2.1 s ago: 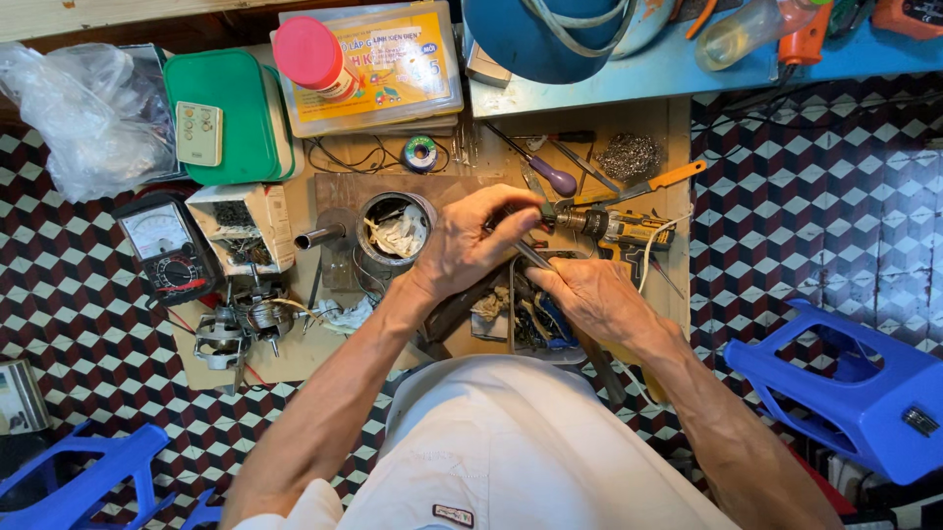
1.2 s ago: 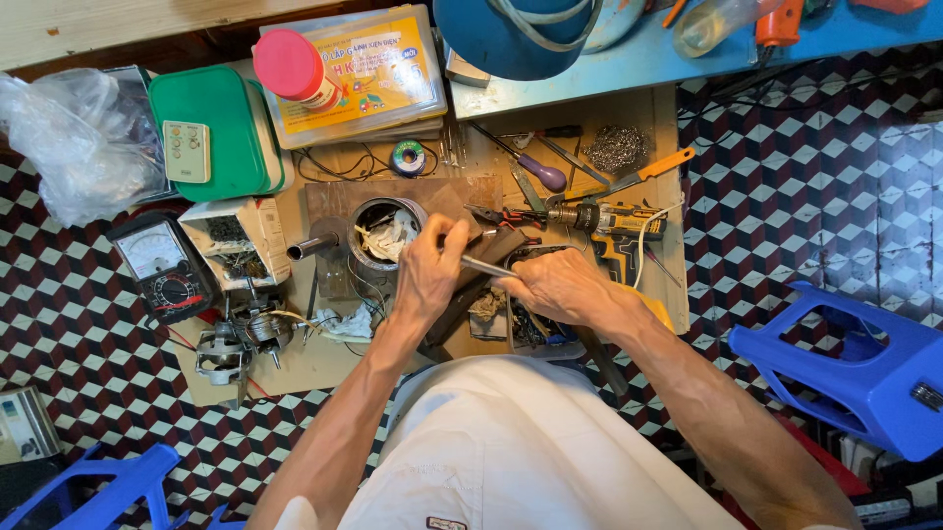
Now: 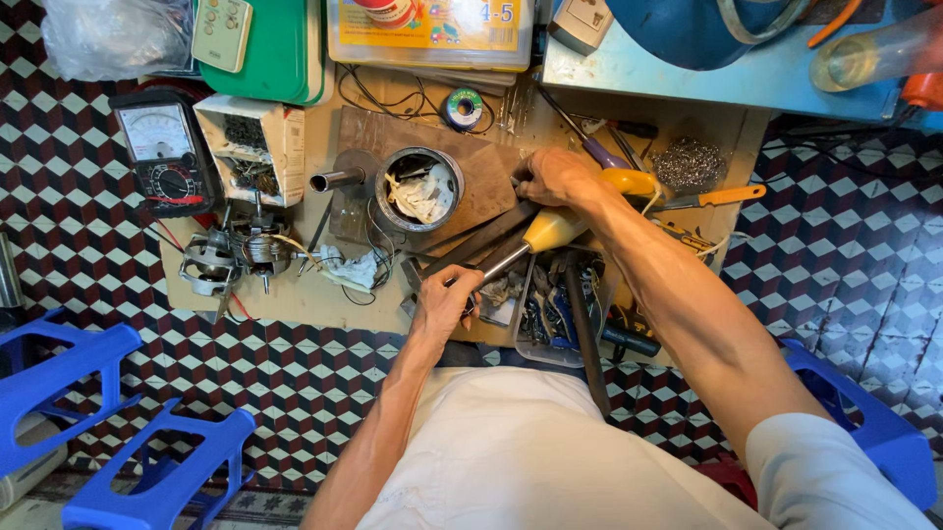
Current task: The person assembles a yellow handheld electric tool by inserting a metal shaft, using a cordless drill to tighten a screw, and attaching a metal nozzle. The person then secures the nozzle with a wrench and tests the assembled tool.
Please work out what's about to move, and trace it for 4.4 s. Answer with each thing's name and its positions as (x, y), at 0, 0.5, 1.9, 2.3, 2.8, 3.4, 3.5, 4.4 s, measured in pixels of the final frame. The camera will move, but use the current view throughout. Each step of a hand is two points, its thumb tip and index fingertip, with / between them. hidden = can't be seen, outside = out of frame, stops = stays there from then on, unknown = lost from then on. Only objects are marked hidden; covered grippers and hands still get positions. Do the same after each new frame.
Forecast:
yellow hand blender with metal shaft: (548, 231) (553, 216) (569, 217) (566, 214) (570, 212) (572, 208) stops
blue-handled plier wrench: (560, 309) (560, 309) (627, 378) (554, 309) (533, 289) (531, 292) stops
small red-handled pliers: (523, 174) (545, 168) stops
left hand: (476, 272)/(480, 285) (484, 267)/(488, 278) (486, 253)/(501, 259) (475, 253)/(493, 261) (484, 253)/(502, 264) (485, 252)/(502, 266) (485, 253)/(502, 265) (506, 274)/(504, 277)
right hand: (521, 190)/(518, 180) (587, 206)/(590, 220) (624, 386)/(609, 341) (551, 322)/(546, 314) (530, 302)/(529, 280) (528, 307)/(528, 306) (528, 306)/(528, 305) (522, 299)/(535, 312)

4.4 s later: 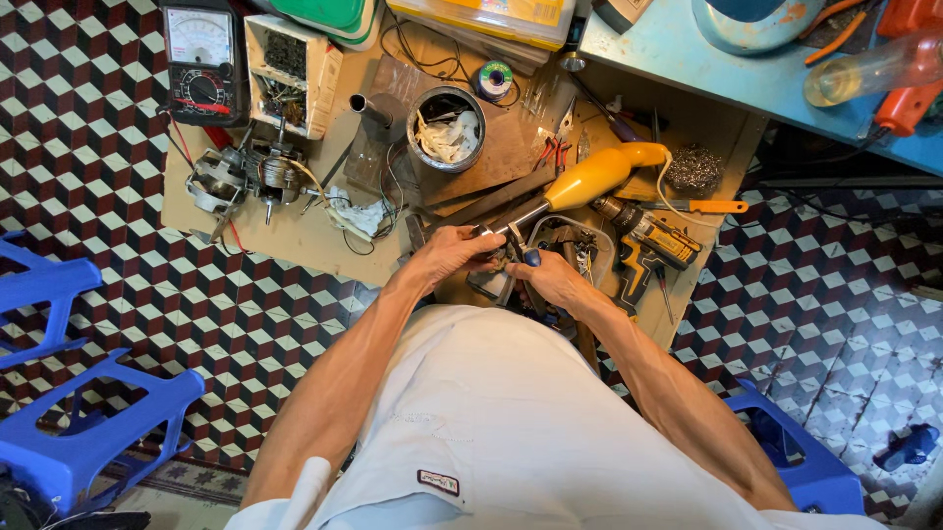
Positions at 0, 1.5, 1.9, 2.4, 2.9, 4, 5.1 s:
yellow hand blender with metal shaft: (575, 187) (575, 187) (571, 189) (571, 192) (584, 186) (579, 213) (574, 250)
blue-handled plier wrench: (523, 253) (524, 254) (523, 256) (540, 267) (532, 300) stops
left hand: (499, 238)/(494, 247) (497, 230)/(497, 244) (494, 230)/(497, 242) (497, 231)/(490, 235) (557, 195)/(554, 201) (573, 148)/(597, 161) (587, 213)/(588, 208)
right hand: (508, 268)/(518, 284) (507, 267)/(517, 284) (505, 268)/(516, 284) (520, 282)/(542, 290) (580, 210)/(584, 160) (603, 218)/(547, 211) (537, 289)/(566, 246)

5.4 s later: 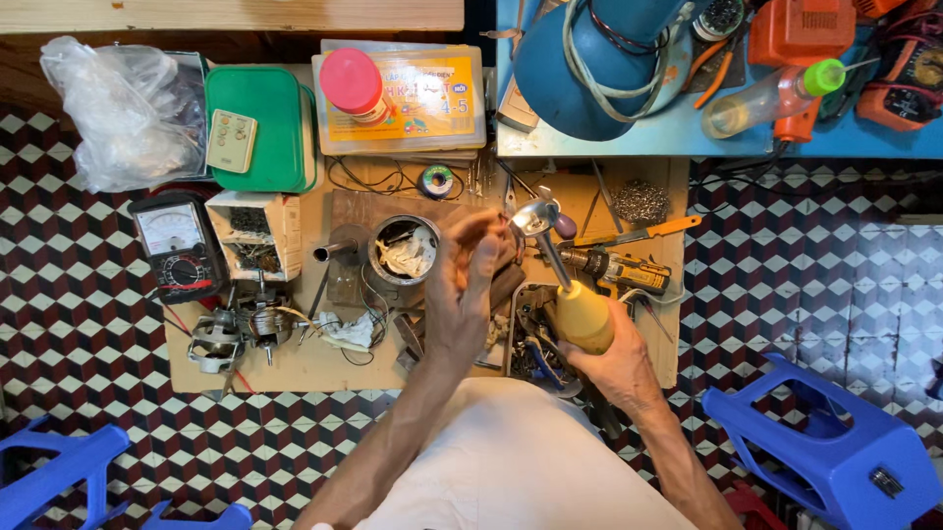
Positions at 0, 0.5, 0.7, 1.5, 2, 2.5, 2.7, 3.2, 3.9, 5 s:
yellow hand blender with metal shaft: (581, 311) (602, 307) (603, 303) (638, 256) (639, 257) (638, 260) (630, 265) (619, 282) (612, 286) (594, 284)
left hand: (490, 247)/(496, 224) (534, 208)/(549, 219) (543, 210)/(547, 225) (542, 223)/(541, 211) (539, 225)/(545, 212) (543, 222)/(544, 215) (539, 212)/(543, 205) (533, 173)/(548, 200) (541, 202)/(552, 196) (504, 200)/(525, 179)
right hand: (562, 347)/(585, 301) (581, 340)/(610, 297) (581, 332)/(619, 291) (616, 271)/(671, 243) (616, 273)/(669, 245) (616, 278)/(666, 246) (616, 295)/(659, 251) (614, 322)/(633, 273) (601, 326)/(616, 272) (587, 326)/(601, 273)

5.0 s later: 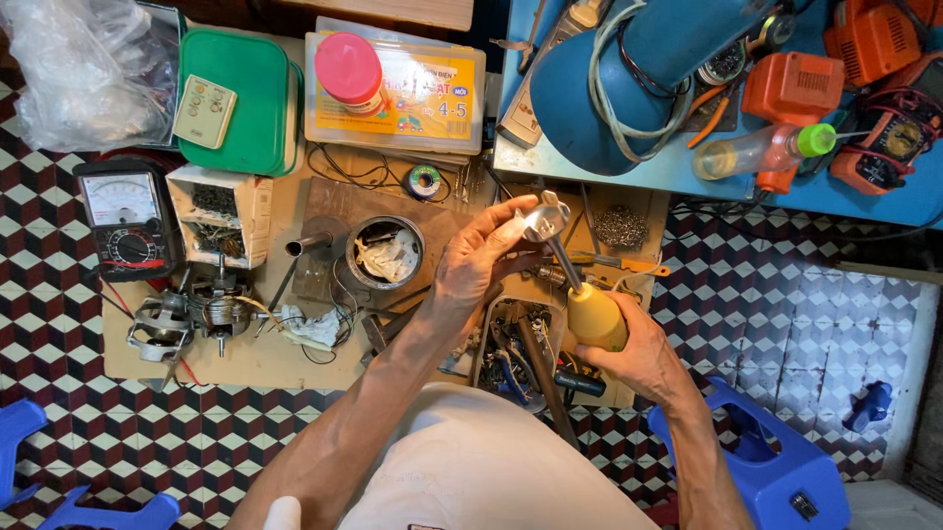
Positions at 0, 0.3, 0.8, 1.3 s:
yellow hand blender with metal shaft: (592, 312) (598, 326) (593, 329) (546, 305)
left hand: (515, 221)/(536, 201) (565, 300)/(573, 254) (530, 277)/(540, 242) (529, 256)/(553, 252)
right hand: (578, 350)/(595, 299) (579, 351)/(595, 300) (577, 361)/(590, 308) (539, 348)/(551, 305)

